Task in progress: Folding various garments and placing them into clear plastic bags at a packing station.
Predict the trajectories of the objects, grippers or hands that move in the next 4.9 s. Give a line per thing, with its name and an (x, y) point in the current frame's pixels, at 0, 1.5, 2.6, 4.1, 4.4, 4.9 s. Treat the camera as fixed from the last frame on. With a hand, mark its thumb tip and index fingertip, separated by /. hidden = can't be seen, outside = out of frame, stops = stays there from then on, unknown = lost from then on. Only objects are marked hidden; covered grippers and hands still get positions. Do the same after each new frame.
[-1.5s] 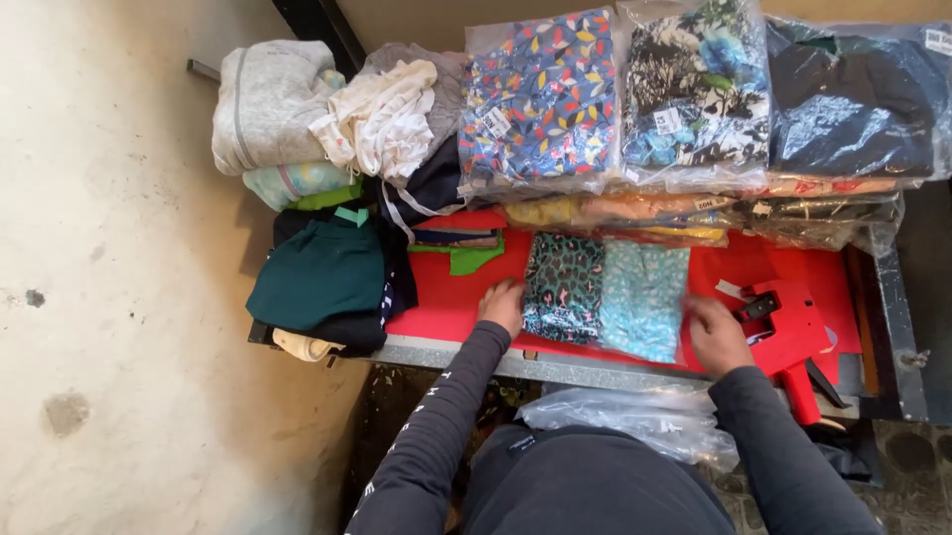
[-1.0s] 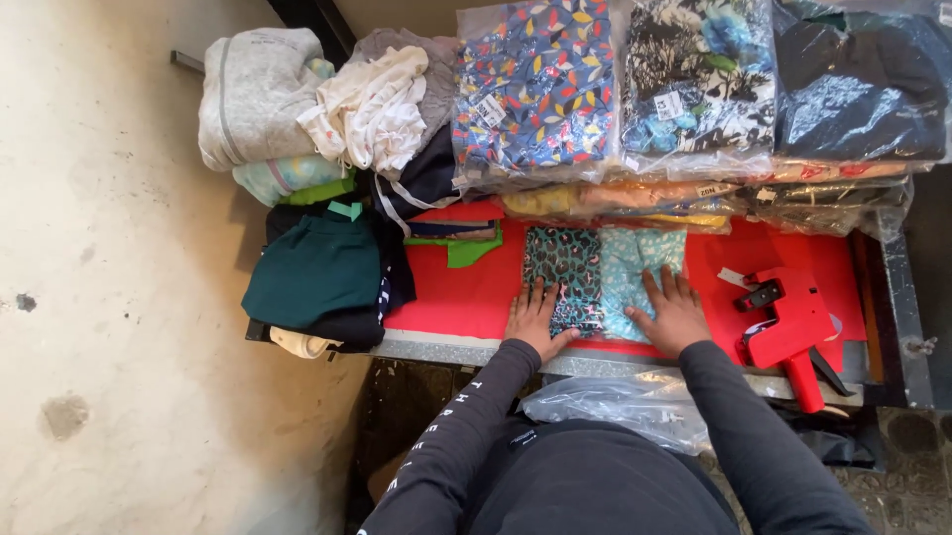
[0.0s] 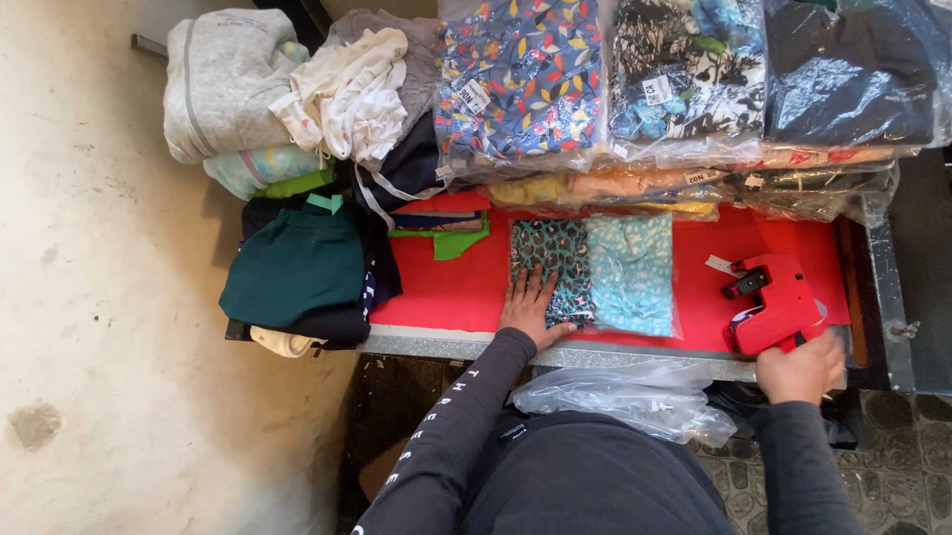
clear bag of leopard-print and light blue garments: (591, 273) (591, 273) (591, 273) (595, 274) (597, 279) (573, 296)
red price label gun: (776, 308) (616, 348) (730, 310) (740, 321) stops
left hand: (575, 325)/(553, 271) (552, 296)/(558, 301) (520, 319)/(520, 322) (524, 319)/(513, 303) (516, 309)/(507, 298) (556, 327)/(527, 308)
right hand: (775, 356)/(831, 330) (637, 375)/(633, 342) (713, 341)/(732, 342) (634, 331)/(659, 298) (631, 338)/(658, 316) (622, 299)/(651, 276)

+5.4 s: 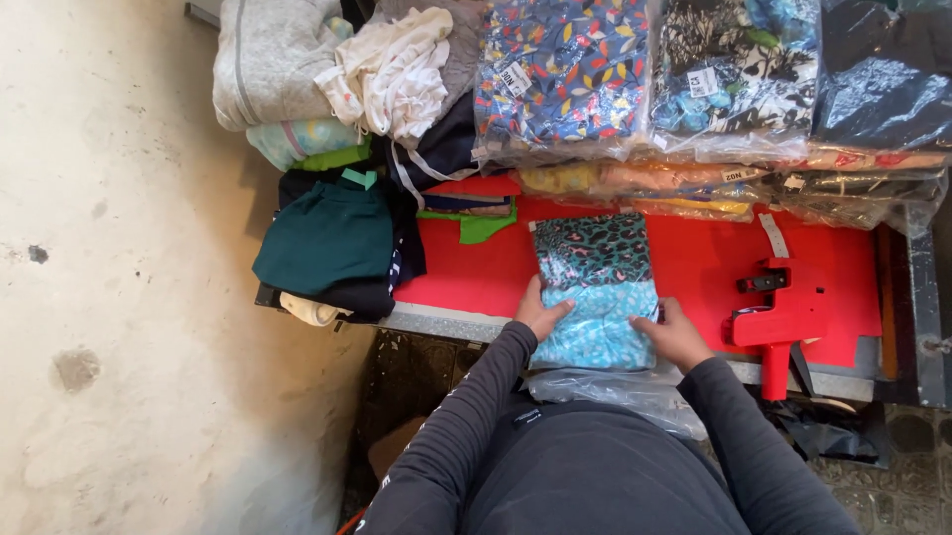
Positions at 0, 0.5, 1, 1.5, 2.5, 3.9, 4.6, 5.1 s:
clear bag of leopard-print and light blue garments: (593, 290) (604, 297) (709, 198) (734, 42) (724, 61) stops
dark green shorts with mint ribbon: (326, 235) (326, 235) (326, 235) (326, 235) (580, 281) (592, 291) (595, 303) (606, 283)
left hand: (573, 300)/(545, 274) (590, 307)/(549, 276) (653, 251)/(631, 185) (673, 136)/(668, 101) (535, 268)/(545, 256) (553, 284)/(554, 276) (487, 276)/(482, 260) (567, 280)/(570, 245)
right hand: (631, 318)/(652, 307) (644, 325)/(663, 309) (755, 275)/(785, 248) (720, 114)/(767, 67) (589, 308)/(595, 273) (636, 291)/(650, 267) (681, 296)/(703, 283) (673, 243)/(690, 239)

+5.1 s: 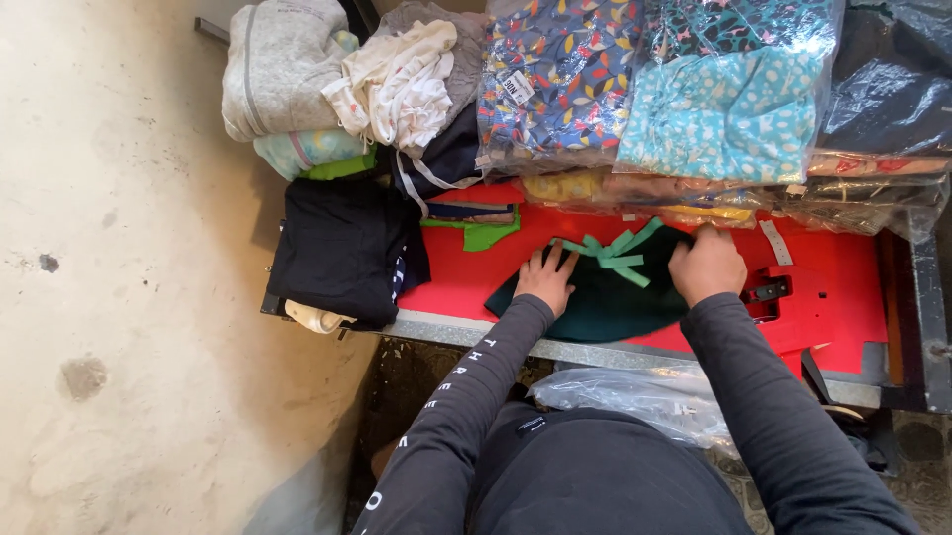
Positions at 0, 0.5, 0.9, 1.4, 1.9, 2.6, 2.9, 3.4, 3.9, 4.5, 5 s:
dark green shorts with mint ribbon: (613, 290) (578, 287) (569, 281) (561, 282) (616, 276) (658, 266) stops
black sweatpants with printed lettering: (342, 250) (342, 250) (342, 250) (342, 250) (342, 250) (346, 238) (365, 232) (629, 289) (588, 308) (603, 285) (596, 302)
left hand: (573, 287)/(575, 252) (584, 269)/(567, 257) (551, 248)/(541, 242) (545, 282)/(524, 267) (540, 300)/(530, 268) (381, 259)/(353, 241) (394, 246)/(398, 239) (535, 261)/(545, 252) (578, 360)/(557, 275) (501, 255)/(494, 242) (573, 330)/(553, 261)
right hand: (678, 250)/(695, 245) (609, 308)/(606, 290) (597, 337)/(597, 320) (593, 327)/(609, 316) (637, 300)/(650, 272) (670, 307)/(676, 277) (616, 311)/(614, 296) (625, 280)/(637, 251) (623, 318)/(615, 282) (672, 332)/(681, 320) (647, 300)/(665, 256)

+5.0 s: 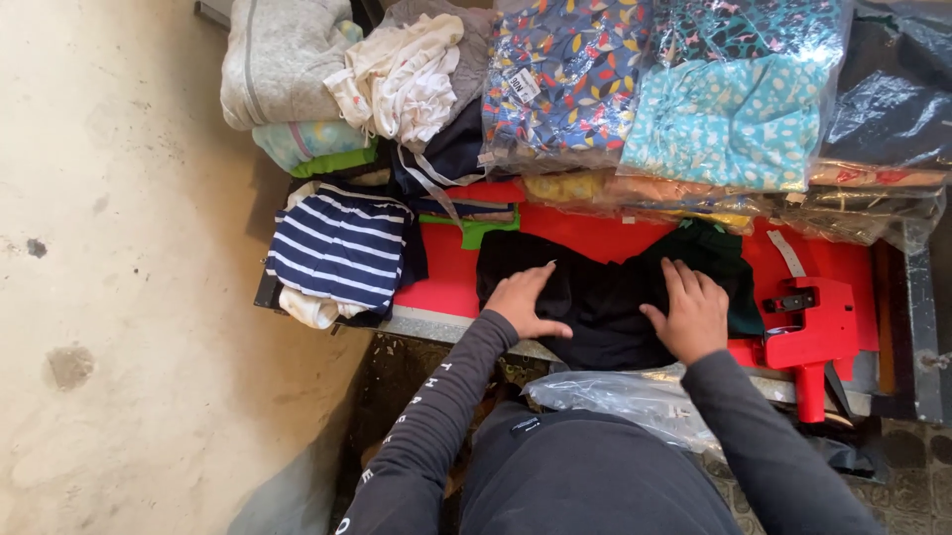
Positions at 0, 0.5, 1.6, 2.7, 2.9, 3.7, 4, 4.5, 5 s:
black sweatpants with printed lettering: (595, 305) (613, 319) (608, 286) (604, 311) (604, 311) (602, 295) stops
left hand: (571, 332)/(553, 263) (492, 370)/(510, 340) (575, 327)/(566, 277) (492, 258)/(464, 237) (483, 267)/(466, 260) (506, 299)/(477, 265) (498, 298)/(471, 264) (491, 295)/(465, 262) (448, 344)/(476, 332)
right hand: (645, 304)/(665, 261) (782, 360)/(756, 337) (689, 309)/(710, 329) (727, 312)/(723, 286) (719, 315)/(745, 291) (742, 287)/(770, 295) (767, 276)/(790, 275) (795, 287)/(811, 258) (787, 340)/(777, 332)

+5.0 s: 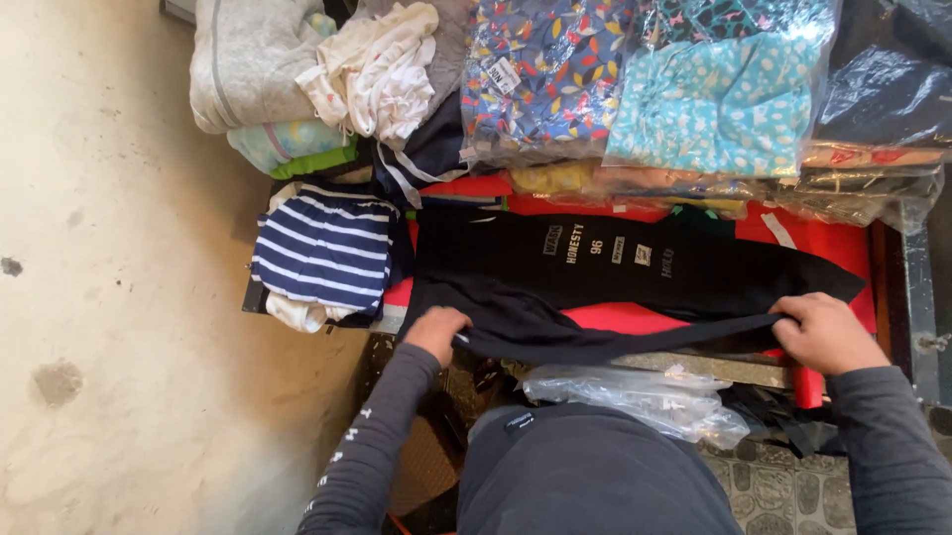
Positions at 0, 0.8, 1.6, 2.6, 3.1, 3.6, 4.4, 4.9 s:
black sweatpants with printed lettering: (595, 282) (591, 287) (587, 288) (592, 293) (588, 294) (592, 290) (605, 281) (615, 279)
left hand: (440, 340)/(469, 327) (499, 266)/(489, 241) (476, 276)/(467, 257) (488, 254)/(446, 229) (492, 303)/(471, 299) (442, 360)/(447, 353) (432, 243)/(443, 237) (428, 245)/(408, 217)
right hand: (784, 324)/(773, 316) (645, 282)/(659, 255) (696, 295)/(693, 288) (804, 288)/(821, 267) (735, 322)/(734, 321) (736, 346)/(732, 339) (789, 264)/(809, 271) (813, 280)/(863, 271)

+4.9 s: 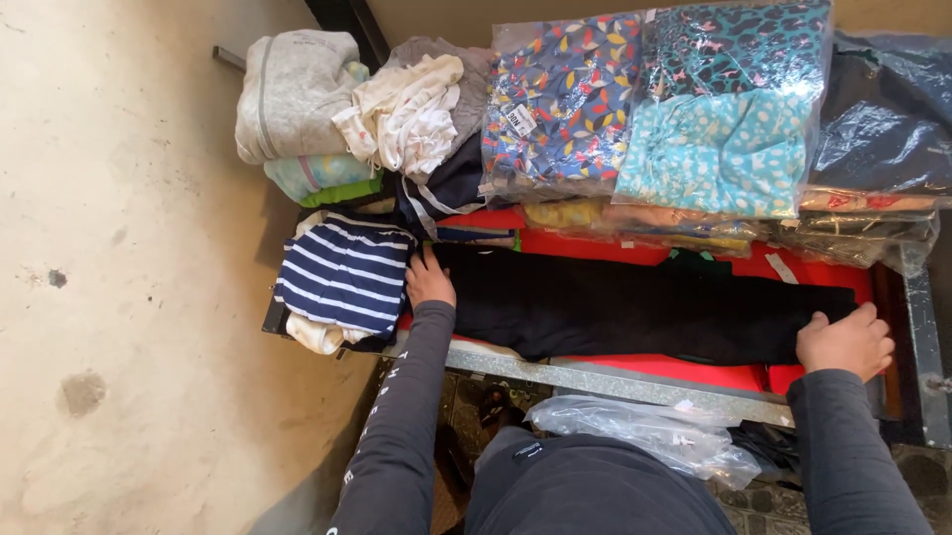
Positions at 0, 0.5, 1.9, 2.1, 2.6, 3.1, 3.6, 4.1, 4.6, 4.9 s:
black sweatpants with printed lettering: (625, 309) (626, 310) (625, 306) (625, 306) (630, 302) (631, 309) (578, 304) (567, 306) (561, 303) (558, 304)
left hand: (444, 271)/(426, 243) (435, 254)/(432, 250) (441, 285)/(424, 307) (447, 286)/(438, 284) (438, 281)/(451, 269) (452, 291)/(449, 280) (461, 284)/(450, 278) stops
right hand: (820, 316)/(868, 308) (879, 305)/(885, 297) (812, 325)/(864, 339) (812, 314)/(830, 342) (837, 291)/(841, 283) (857, 286)/(875, 296) (613, 327)/(616, 296) (587, 332)/(583, 307) (564, 338)/(557, 308) (566, 339)/(570, 304)

